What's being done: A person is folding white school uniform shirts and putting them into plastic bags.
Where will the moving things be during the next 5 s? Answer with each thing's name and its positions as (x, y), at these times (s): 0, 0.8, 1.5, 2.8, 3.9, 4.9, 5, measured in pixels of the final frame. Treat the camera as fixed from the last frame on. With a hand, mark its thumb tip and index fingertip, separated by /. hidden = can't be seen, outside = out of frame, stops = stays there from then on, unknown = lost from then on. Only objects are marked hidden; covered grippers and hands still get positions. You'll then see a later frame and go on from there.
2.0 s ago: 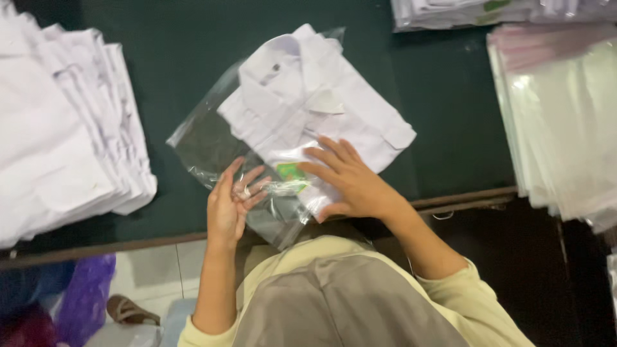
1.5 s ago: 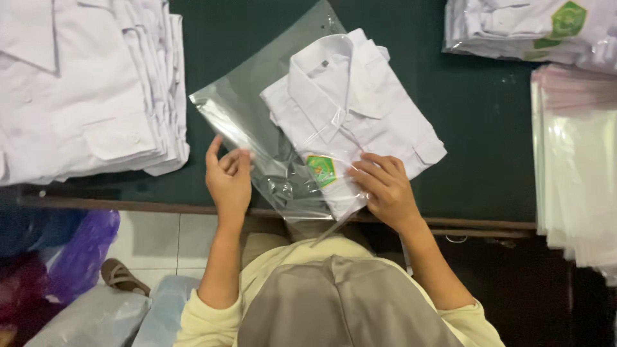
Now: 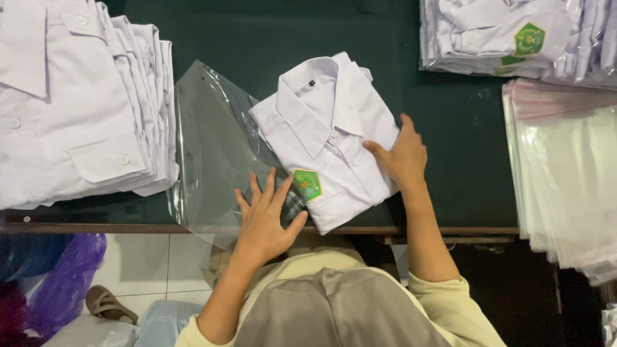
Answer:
folded white uniform shirt: (328, 143) (400, 155) (390, 179) (418, 174) (437, 192) (435, 192) (429, 195)
clear plastic bag: (231, 159) (238, 138) (238, 138) (233, 143) (247, 104) (266, 127) (272, 123)
left hand: (305, 219)/(293, 181) (341, 179)/(326, 161) (375, 175)/(334, 162) (302, 238)/(279, 188) (137, 171)/(143, 141) (333, 180)/(330, 156) (334, 176)/(330, 151)
right hand: (365, 148)/(405, 122) (409, 137)/(444, 115) (399, 169)/(420, 157) (414, 184)/(422, 148) (443, 191)/(436, 184) (434, 202)/(428, 189) (434, 204)/(428, 190)

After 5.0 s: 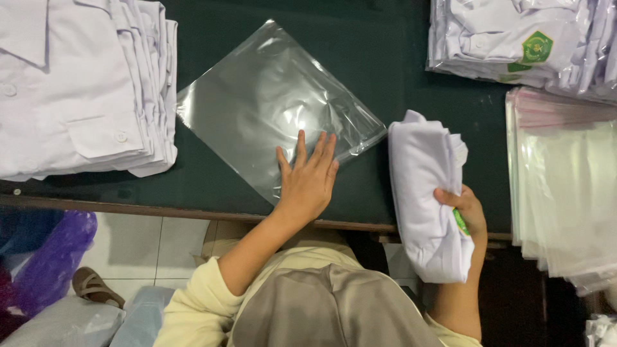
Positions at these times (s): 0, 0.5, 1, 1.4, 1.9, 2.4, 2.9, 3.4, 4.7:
folded white uniform shirt: (429, 197) (389, 216) (384, 205) (381, 197) (387, 178) (390, 176) (388, 176) (390, 179) (478, 163)
clear plastic bag: (278, 112) (285, 106) (286, 126) (304, 121) (359, 117) (389, 130) (387, 128) (386, 122) (499, 161)
left hand: (336, 169)/(334, 144) (322, 146)/(323, 136) (335, 163)/(341, 147) (381, 195)/(394, 164) (423, 231)/(447, 206) (422, 269)/(445, 235) (413, 243)/(423, 238) (408, 205)/(428, 184) (434, 276)/(445, 216)
right hand: (433, 205)/(428, 191) (392, 225)/(385, 206) (384, 218)/(382, 190) (378, 211)/(373, 182) (386, 193)/(401, 167) (370, 183)/(400, 145) (370, 191)/(415, 149) (374, 194)/(393, 168) (429, 165)/(439, 153)

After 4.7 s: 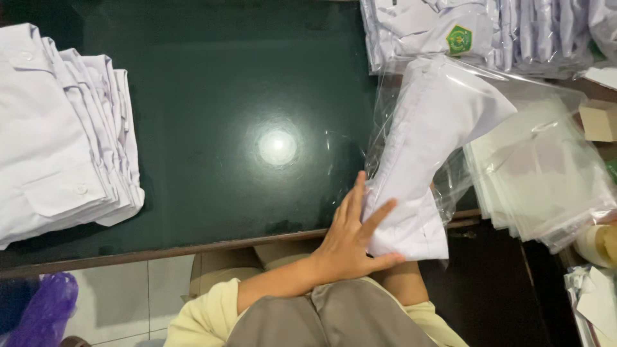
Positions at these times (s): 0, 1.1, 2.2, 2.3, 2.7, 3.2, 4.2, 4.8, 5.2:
folded white uniform shirt: (424, 154) (328, 162) (325, 159) (325, 161) (320, 148) (318, 156) (287, 146) (270, 125) (276, 139)
clear plastic bag: (439, 149) (328, 158) (324, 155) (324, 155) (319, 145) (317, 154) (287, 146) (270, 123) (275, 136)
left hand: (405, 267)/(402, 208) (313, 221)/(320, 214) (324, 222)/(323, 218) (319, 223)/(320, 218) (328, 240)/(332, 233) (307, 223)/(311, 217) (287, 224)/(283, 201) (316, 196)/(304, 159) (269, 191)/(248, 187)
right hand: (386, 164)/(393, 151) (344, 143)/(368, 117) (307, 189)/(299, 157) (319, 214)/(308, 177) (322, 221)/(314, 184) (321, 224)/(312, 190) (295, 233)/(290, 179) (335, 190)/(331, 189) (360, 142)/(370, 141)

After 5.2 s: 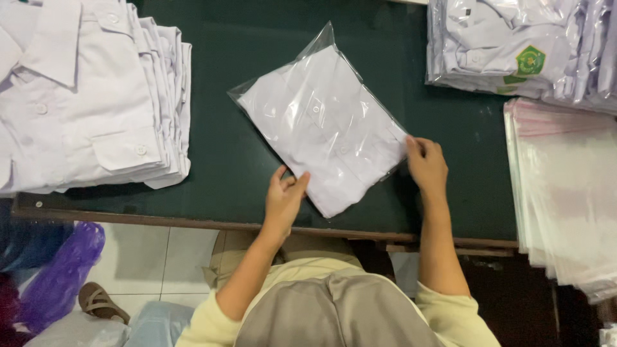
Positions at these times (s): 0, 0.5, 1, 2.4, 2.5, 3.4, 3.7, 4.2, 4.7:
folded white uniform shirt: (323, 130) (320, 162) (316, 213) (293, 142) (290, 142) (288, 147) (292, 133) (287, 138) (283, 128)
clear plastic bag: (323, 127) (320, 162) (316, 218) (293, 142) (290, 142) (290, 147) (292, 133) (289, 140) (286, 130)
left hand: (311, 180)/(288, 173) (303, 196)/(281, 183) (291, 213)/(284, 179) (338, 220)/(346, 196) (336, 222)/(344, 197) (341, 236)/(348, 218) (320, 229)/(325, 209) (290, 230)/(298, 218) (271, 224)/(275, 205)
right hand: (406, 147)/(415, 148) (401, 188)/(411, 169) (524, 268)/(518, 231) (349, 214)/(349, 205) (345, 217)/(336, 205) (297, 234)/(279, 204) (283, 202)/(271, 172) (293, 227)/(270, 192) (289, 216)/(268, 181)

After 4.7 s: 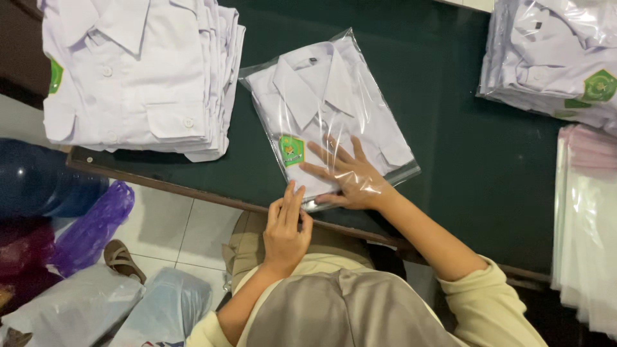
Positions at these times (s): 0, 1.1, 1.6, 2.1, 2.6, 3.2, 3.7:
folded white uniform shirt: (326, 120) (323, 111) (322, 110) (322, 123) (355, 119) (352, 116) (362, 116)
clear plastic bag: (328, 122) (325, 113) (324, 114) (324, 126) (356, 125) (354, 121) (363, 123)
left hand: (300, 213)/(307, 195) (306, 209)/(321, 202) (295, 185)/(279, 188) (361, 198)/(361, 191) (382, 200)/(378, 162) (382, 184)/(404, 169) (368, 198)/(389, 180)
right hand: (317, 208)/(301, 170) (320, 181)/(319, 141) (340, 211)/(340, 163) (375, 194)/(372, 166) (381, 210)/(377, 203) (373, 215)/(381, 193) (383, 224)/(382, 212)

